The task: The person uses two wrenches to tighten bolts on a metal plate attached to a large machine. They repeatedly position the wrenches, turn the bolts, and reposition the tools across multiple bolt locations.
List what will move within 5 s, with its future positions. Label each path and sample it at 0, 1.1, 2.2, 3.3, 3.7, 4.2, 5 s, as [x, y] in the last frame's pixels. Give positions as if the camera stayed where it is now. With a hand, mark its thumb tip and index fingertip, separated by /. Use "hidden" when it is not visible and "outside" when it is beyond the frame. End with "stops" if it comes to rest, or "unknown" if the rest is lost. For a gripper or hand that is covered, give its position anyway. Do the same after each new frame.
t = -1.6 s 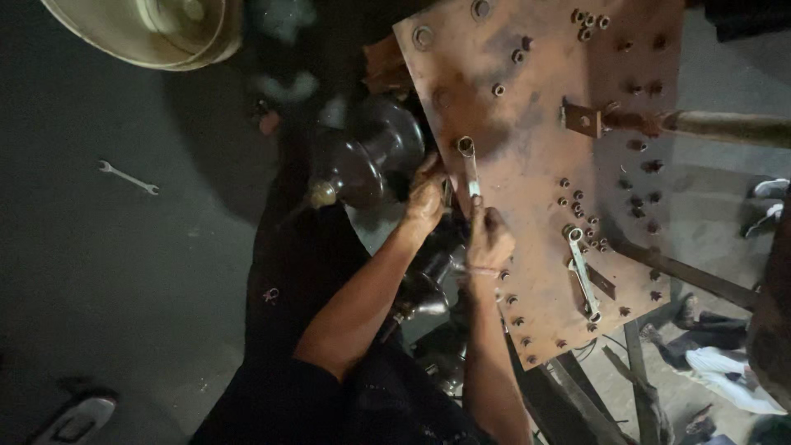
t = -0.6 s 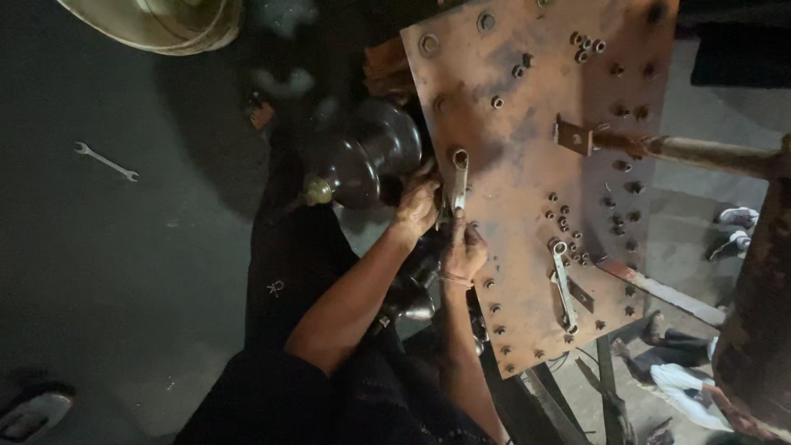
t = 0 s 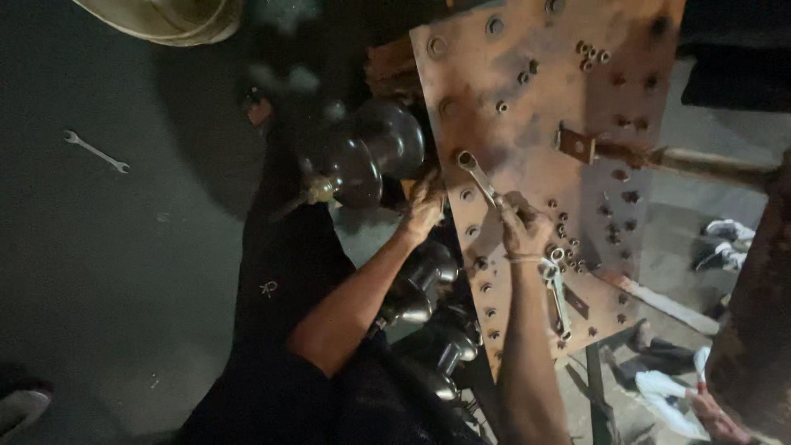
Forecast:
long double-ended ring wrench: [509, 216] [470, 237] [544, 196] [542, 193] [451, 238] [477, 242] [497, 246]
small open-ended wrench: [441, 205] [430, 213] [428, 217] hidden hidden hidden hidden
left hand: [446, 176]/[450, 161] [440, 182]/[447, 173] [442, 184]/[449, 174] [456, 177]/[455, 169] [460, 174]/[457, 168] [457, 171]/[458, 170] [465, 176]/[461, 171]
right hand: [504, 204]/[505, 207] [475, 219]/[466, 232] [539, 186]/[543, 189] [532, 183]/[538, 190] [456, 230]/[441, 243] [480, 220]/[478, 228] [484, 217]/[482, 240]

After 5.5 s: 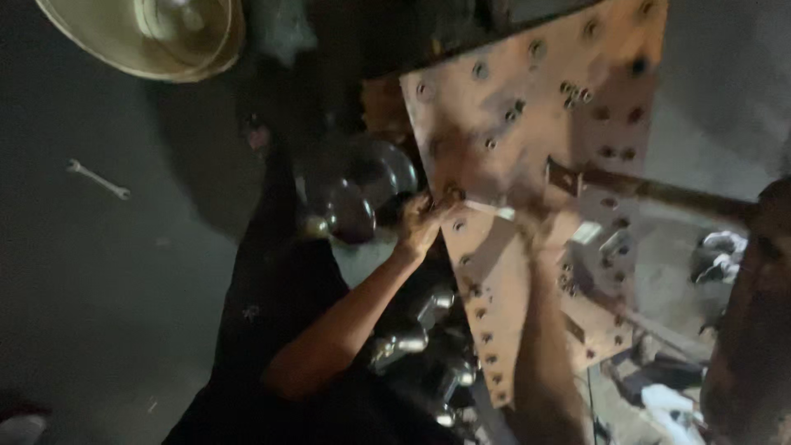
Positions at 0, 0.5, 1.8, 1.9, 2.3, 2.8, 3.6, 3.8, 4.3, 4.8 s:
long double-ended ring wrench: [536, 220] [526, 231] [534, 239] [494, 260] [549, 201] [504, 207] [462, 165] stops
left hand: [454, 199]/[454, 195] [453, 199]/[454, 194] [450, 202]/[445, 208] [451, 202]/[448, 203] [453, 200]/[455, 197] [445, 209]/[453, 212] [440, 204]/[450, 208] [439, 204]/[450, 207] [435, 211]/[448, 206] [437, 203]/[450, 199]
right hand: [504, 208]/[527, 200] [493, 219]/[524, 209] [507, 219]/[513, 233] [486, 236]/[484, 238] [517, 188]/[533, 197] [473, 186]/[489, 208] [442, 142]/[455, 149] stops

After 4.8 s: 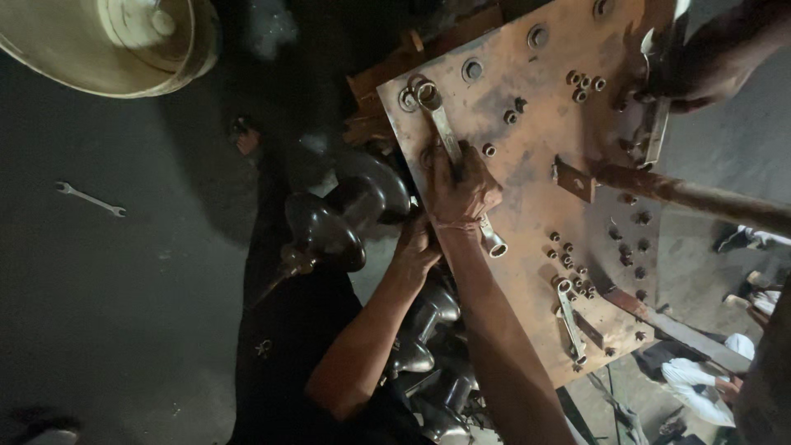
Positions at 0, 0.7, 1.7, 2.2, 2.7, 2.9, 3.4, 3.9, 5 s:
long double-ended ring wrench: [461, 171] [500, 185] [483, 230] [523, 231] [554, 193] [529, 232] [561, 183] [476, 142] [474, 142]
dark hex nut on bolt: [454, 185] [454, 185] [480, 160] [482, 174] [473, 175] [474, 174] [470, 171] hidden hidden
left hand: [437, 202]/[451, 195] [436, 206]/[442, 192] [436, 179]/[451, 171] [447, 196]/[450, 193] [439, 192]/[443, 189] [436, 193]/[446, 182] [438, 197]/[442, 182] [440, 176]/[455, 170] [432, 165]/[455, 161]
right hand: [440, 143]/[450, 147] [488, 172]/[484, 184] [479, 211]/[478, 214] [501, 220]/[511, 230] [527, 193]/[544, 194] [506, 209]/[515, 228] [539, 176]/[558, 190] [452, 120]/[467, 129] [449, 117]/[460, 124]

